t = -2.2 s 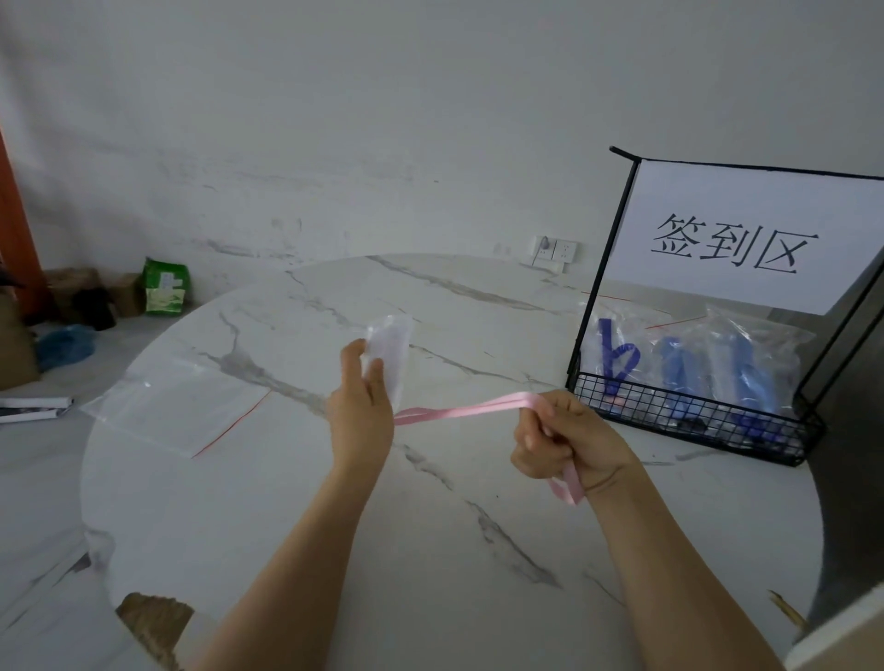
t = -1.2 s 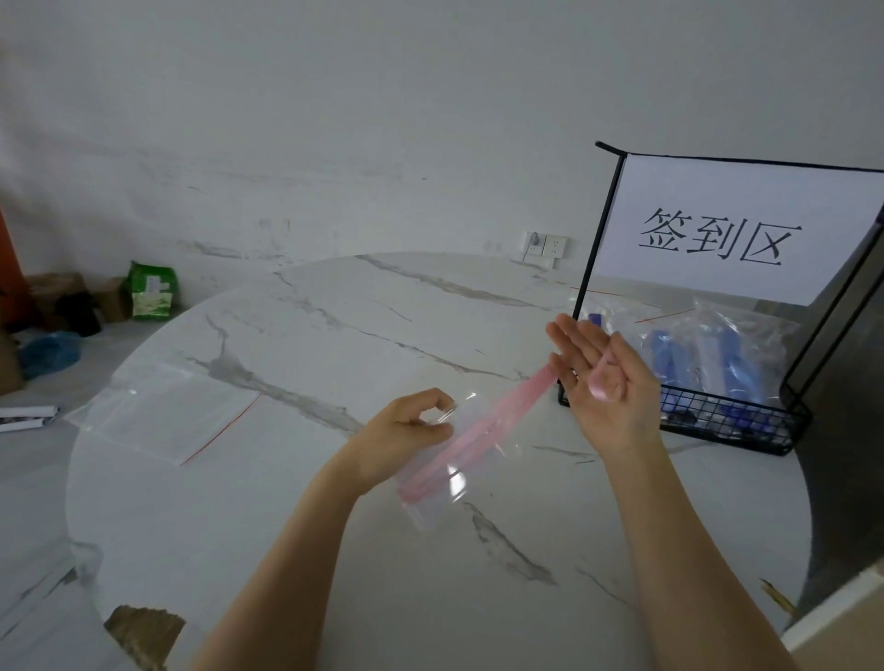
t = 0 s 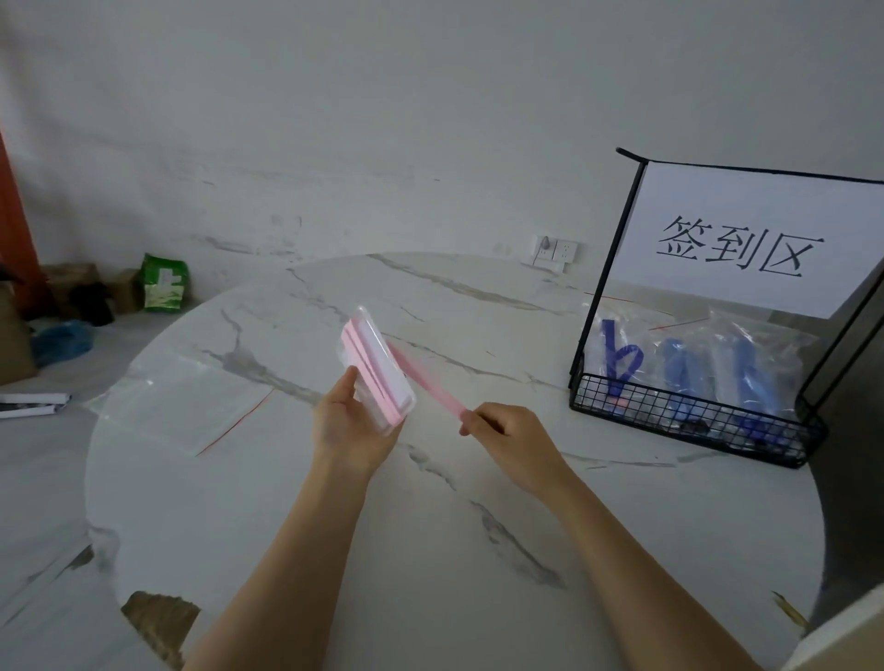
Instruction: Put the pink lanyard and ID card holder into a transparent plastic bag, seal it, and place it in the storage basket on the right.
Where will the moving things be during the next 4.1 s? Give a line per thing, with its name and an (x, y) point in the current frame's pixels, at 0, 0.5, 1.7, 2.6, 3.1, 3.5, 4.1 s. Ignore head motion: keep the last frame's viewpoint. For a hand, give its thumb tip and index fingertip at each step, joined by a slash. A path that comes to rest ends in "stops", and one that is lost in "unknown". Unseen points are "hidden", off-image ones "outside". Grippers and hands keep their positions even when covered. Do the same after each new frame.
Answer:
clear ID card holder with pink lanyard: (377, 369) (331, 386) (468, 437) (465, 420) (527, 409) (511, 484) (503, 471)
transparent zip bag with red seal line: (180, 401) (180, 401) (180, 401) (276, 386) (428, 397) (431, 404) (423, 391)
left hand: (364, 368)/(384, 359) (309, 387)/(311, 391) (385, 368)/(385, 386) (306, 378)/(312, 392) (441, 423)/(438, 445) (451, 426)/(457, 433) (424, 393)/(421, 415)
right hand: (462, 409)/(462, 436) (435, 461)/(406, 418) (487, 412)/(484, 396) (483, 409)/(475, 401) (553, 382)/(525, 364) (522, 455)/(475, 423) (517, 455)/(478, 416)

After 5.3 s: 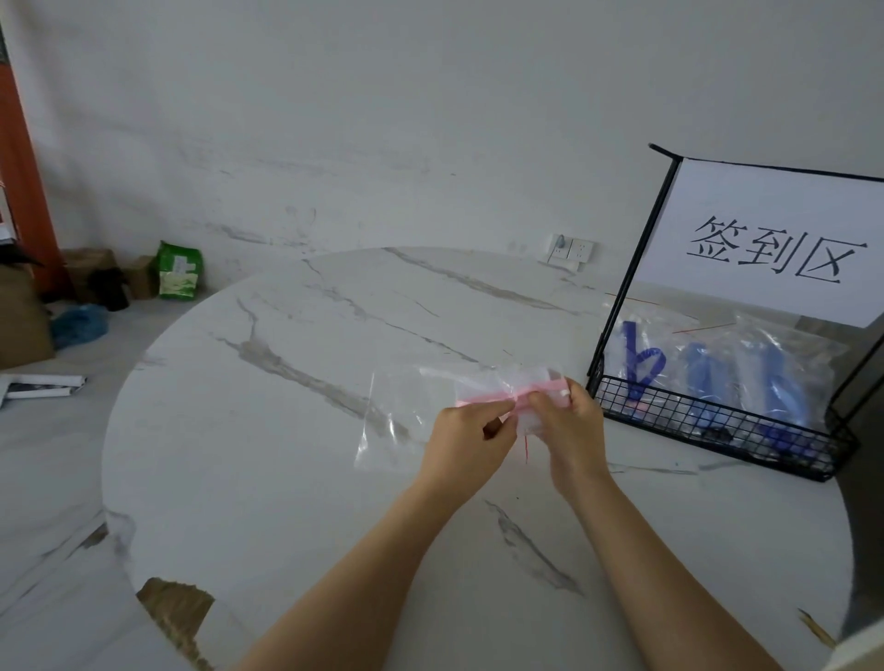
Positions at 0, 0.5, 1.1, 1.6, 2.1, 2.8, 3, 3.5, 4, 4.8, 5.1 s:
clear ID card holder with pink lanyard: (512, 401) (519, 426) (513, 434) (507, 452) (490, 449) (481, 484) (468, 494) (466, 492) (465, 491) (470, 497) (471, 497)
transparent zip bag with red seal line: (445, 418) (480, 473) (484, 473) (493, 469) (488, 450) (479, 462) (464, 471) (461, 468) (460, 469) (464, 474) (464, 475)
left hand: (511, 414)/(504, 427) (506, 428)/(494, 408) (510, 440)/(510, 437) (491, 414)/(486, 427) (466, 379)/(487, 382) (456, 376)/(478, 381) (451, 382)/(468, 390) (441, 376)/(448, 377) (437, 375)/(446, 375) (442, 377)/(453, 380) (443, 377)/(454, 380)
right hand: (517, 396)/(526, 378) (530, 414)/(524, 373) (517, 409)/(531, 372) (509, 411)/(499, 377) (514, 403)/(507, 378) (523, 384)/(513, 393) (510, 402)/(503, 411) (519, 399)/(516, 405) (522, 399)/(518, 406) (515, 402)/(512, 409) (514, 405)/(514, 408)

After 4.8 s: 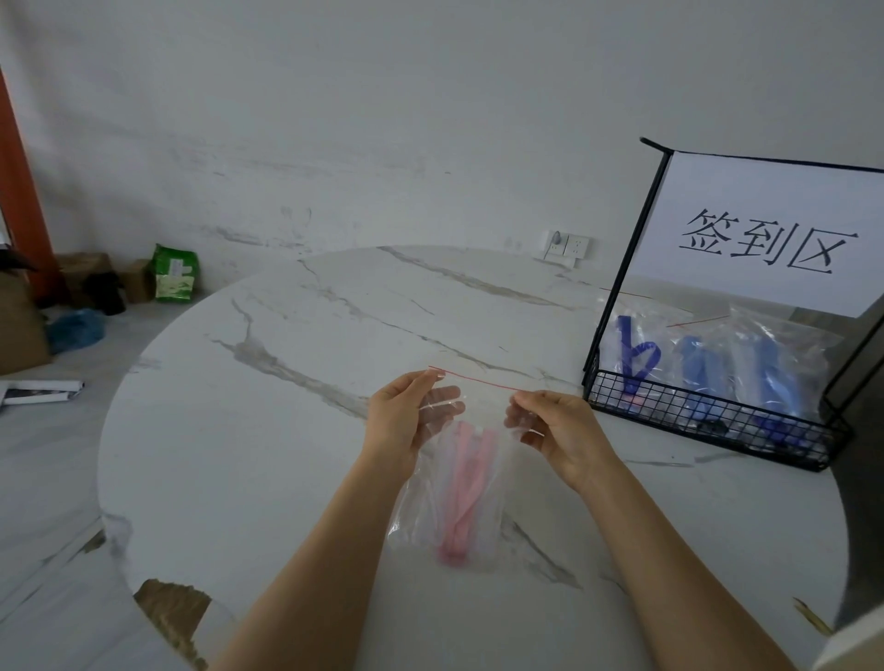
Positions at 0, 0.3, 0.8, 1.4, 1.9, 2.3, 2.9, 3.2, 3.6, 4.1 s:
clear ID card holder with pink lanyard: (467, 493) (468, 492) (470, 499) (475, 508) (490, 533) (490, 534) (494, 520) (503, 476) (486, 443) (689, 384)
transparent zip bag with red seal line: (459, 469) (460, 470) (458, 474) (463, 482) (479, 507) (478, 508) (483, 496) (495, 452) (479, 421) (686, 377)
left hand: (437, 374)/(448, 376) (438, 374)/(449, 376) (446, 374)/(459, 380) (457, 379)/(469, 383) (482, 413)/(482, 415) (478, 417)/(482, 420) (475, 398)/(481, 411) (494, 440)/(491, 445) (474, 400)/(474, 417) (464, 403)/(465, 408)
right hand: (511, 398)/(507, 404) (509, 400)/(509, 403) (503, 400)/(502, 404) (500, 405)/(503, 406) (491, 413)/(490, 417) (489, 416)/(489, 421) (499, 411)/(499, 415) (533, 383)/(537, 388) (503, 402)/(503, 384) (683, 358)/(685, 362)

